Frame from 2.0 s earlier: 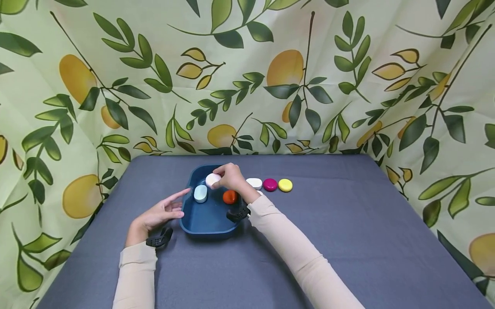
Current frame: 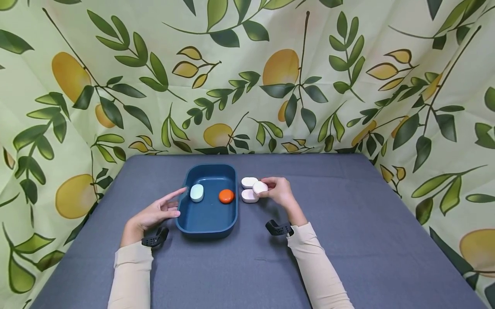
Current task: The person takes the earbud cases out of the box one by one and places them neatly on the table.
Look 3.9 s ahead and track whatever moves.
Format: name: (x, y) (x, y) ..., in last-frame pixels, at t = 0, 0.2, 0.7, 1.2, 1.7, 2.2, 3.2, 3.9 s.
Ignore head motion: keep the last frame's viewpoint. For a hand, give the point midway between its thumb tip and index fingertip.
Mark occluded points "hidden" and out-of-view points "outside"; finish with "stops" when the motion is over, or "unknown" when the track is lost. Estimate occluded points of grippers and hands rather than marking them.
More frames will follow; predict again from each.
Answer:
round pale pink earbud case: (260, 187) (264, 189) (268, 195) stops
right hand: (262, 190) (265, 192) (270, 197) (270, 198) (270, 196) (268, 190) (223, 182) (214, 191)

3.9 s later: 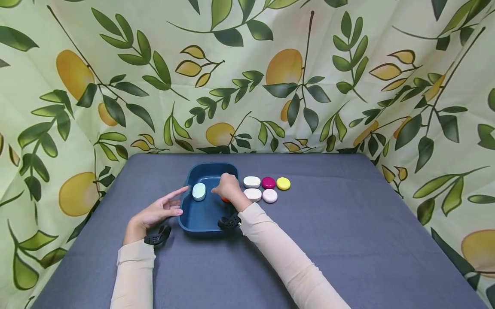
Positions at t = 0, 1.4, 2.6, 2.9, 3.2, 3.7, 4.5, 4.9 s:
round orange earbud case: (225, 197) (219, 200) (228, 188) (242, 189) (260, 191) (277, 191) (286, 195) (285, 196)
right hand: (216, 190) (219, 201) (227, 190) (243, 190) (262, 192) (280, 193) (288, 197) (288, 198)

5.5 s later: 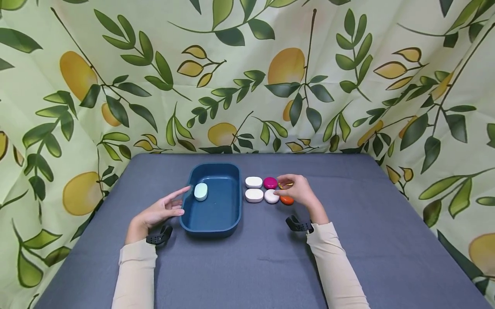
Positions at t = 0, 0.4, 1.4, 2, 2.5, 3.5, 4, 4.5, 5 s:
oval light blue earbud case: (201, 191) (201, 191) (201, 191) (200, 191) (201, 194) (203, 191) (204, 187) (210, 186) (217, 187)
right hand: (279, 188) (254, 180) (203, 181) (200, 191) (204, 194) (206, 193) (207, 190) (214, 189) (222, 190)

